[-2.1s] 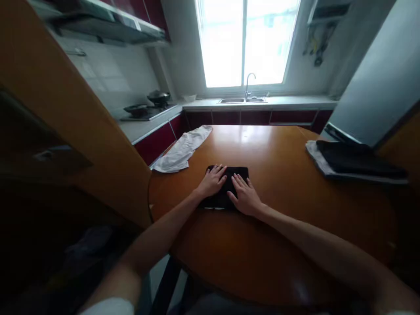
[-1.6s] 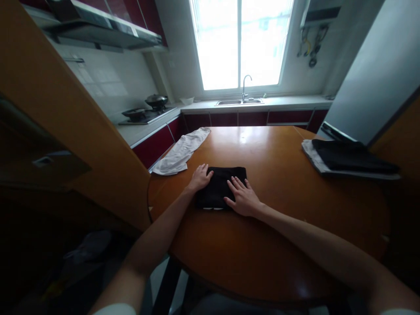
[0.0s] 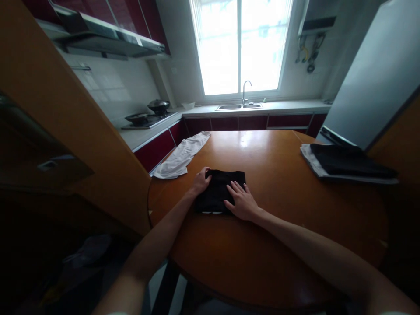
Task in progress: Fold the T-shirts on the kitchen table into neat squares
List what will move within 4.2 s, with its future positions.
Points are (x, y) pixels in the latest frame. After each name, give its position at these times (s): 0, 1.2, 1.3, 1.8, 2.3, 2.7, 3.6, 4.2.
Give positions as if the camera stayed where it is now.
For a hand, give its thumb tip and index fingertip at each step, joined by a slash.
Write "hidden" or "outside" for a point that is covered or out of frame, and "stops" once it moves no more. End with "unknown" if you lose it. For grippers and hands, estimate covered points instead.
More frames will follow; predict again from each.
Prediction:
folded black T-shirt: (220, 191) (262, 157) (285, 152) (375, 142) (346, 153) (340, 157) (343, 152) (344, 159)
left hand: (211, 175)/(212, 170) (230, 145)/(217, 127) (246, 138)/(234, 122) (346, 127)/(342, 114) (323, 139)/(317, 134) (321, 140)/(318, 133) (334, 148)/(328, 140) (236, 171)/(233, 164)
right hand: (225, 201)/(227, 185) (276, 151)/(276, 150) (296, 145)/(295, 144) (408, 132)/(409, 135) (358, 142)/(360, 141) (350, 142)/(358, 139) (357, 143)/(356, 139) (256, 166)/(257, 161)

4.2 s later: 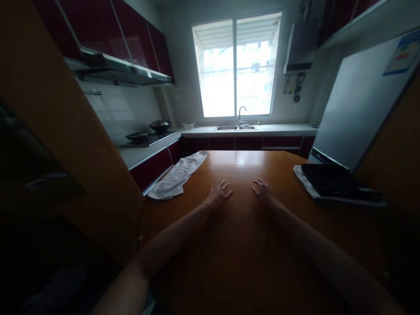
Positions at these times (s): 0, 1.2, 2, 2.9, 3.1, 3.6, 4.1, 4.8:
white T-shirt: (178, 175) (181, 174) (238, 219) (256, 253) (258, 254) (260, 259) (259, 257) (257, 251)
left hand: (232, 192)/(230, 185) (186, 189)/(184, 184) (213, 188)/(215, 183) (227, 190)/(227, 191) (226, 188)/(225, 191) (227, 197)/(231, 192) (228, 200)/(229, 196) (213, 190)/(215, 193)
right hand: (252, 188)/(253, 182) (243, 198)/(246, 191) (247, 195)/(243, 190) (251, 196)/(249, 188) (247, 197)/(244, 195) (237, 208)/(231, 199) (243, 203)/(234, 196) (252, 189)/(251, 192)

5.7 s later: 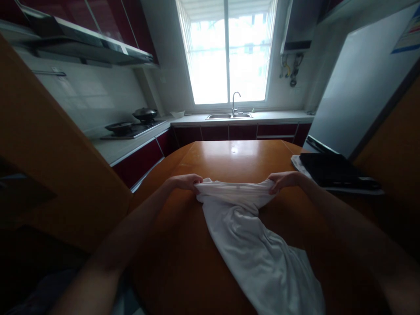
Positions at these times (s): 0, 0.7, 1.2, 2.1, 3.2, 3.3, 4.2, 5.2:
white T-shirt: (253, 241) (242, 109) (232, 170) (229, 181) (232, 179) (232, 179) (232, 182) (235, 202)
left hand: (199, 196)/(200, 190) (191, 97)/(192, 98) (193, 190)/(194, 191) (194, 189)/(187, 181) (212, 219)/(213, 219) (211, 219)/(212, 221) (195, 191)/(197, 184) (217, 245)/(223, 222)
right hand: (272, 197)/(268, 194) (286, 87)/(286, 91) (271, 188)/(271, 191) (289, 181)/(289, 179) (252, 221)/(251, 223) (254, 218)/(253, 222) (275, 190)/(272, 181) (268, 241)/(263, 221)

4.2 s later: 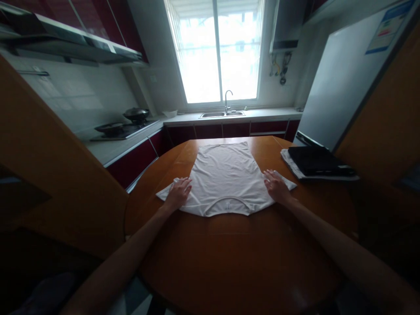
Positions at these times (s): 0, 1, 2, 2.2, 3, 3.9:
white T-shirt: (226, 176) (230, 195) (229, 189) stops
left hand: (191, 186)/(193, 180) (213, 231)/(218, 211) unknown
right hand: (265, 181)/(262, 173) (259, 224)/(254, 208) unknown

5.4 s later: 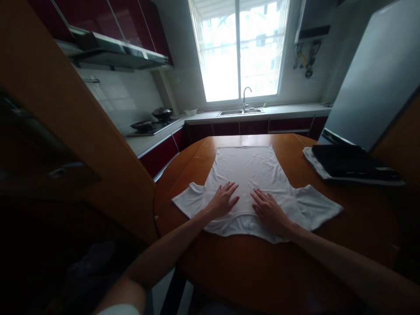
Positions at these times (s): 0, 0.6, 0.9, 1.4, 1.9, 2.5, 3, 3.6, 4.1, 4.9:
left hand: (238, 199)/(239, 187) (228, 193)/(227, 183) (188, 187)/(185, 183) (179, 199)/(176, 200) (216, 183)/(213, 176) (217, 183)/(216, 184) (217, 182)/(218, 178) (217, 178)/(218, 178) (222, 184)/(224, 176) (215, 179)/(219, 174)
right hand: (254, 205)/(249, 194) (253, 207)/(249, 196) (254, 209)/(249, 200) (252, 211)/(247, 203) (252, 210)/(247, 204) (250, 209)/(244, 208) (229, 204)/(229, 206) (228, 203)/(228, 205) (224, 209)/(227, 212) (224, 208)/(227, 212)

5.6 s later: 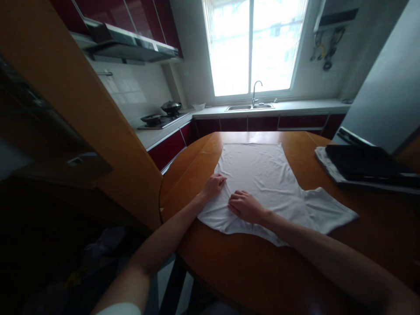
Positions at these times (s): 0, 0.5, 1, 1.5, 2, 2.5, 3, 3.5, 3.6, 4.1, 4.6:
left hand: (224, 181)/(229, 180) (220, 177)/(226, 173) (223, 192)/(225, 184) (227, 187)/(226, 176) (241, 185)/(240, 175) (242, 182)/(242, 174) (242, 183)/(243, 176) (248, 190)/(252, 186) (251, 192)/(255, 191) (274, 203)/(278, 207) (273, 203)/(278, 207)
right hand: (228, 206)/(231, 209) (228, 206)/(231, 209) (231, 199)/(231, 203) (250, 179)/(247, 183) (321, 183)/(320, 184) (326, 203)/(335, 200) (300, 185)/(298, 186) (294, 181)/(292, 182) (292, 184)/(291, 185) (290, 180)/(291, 185) (284, 181)/(284, 183)

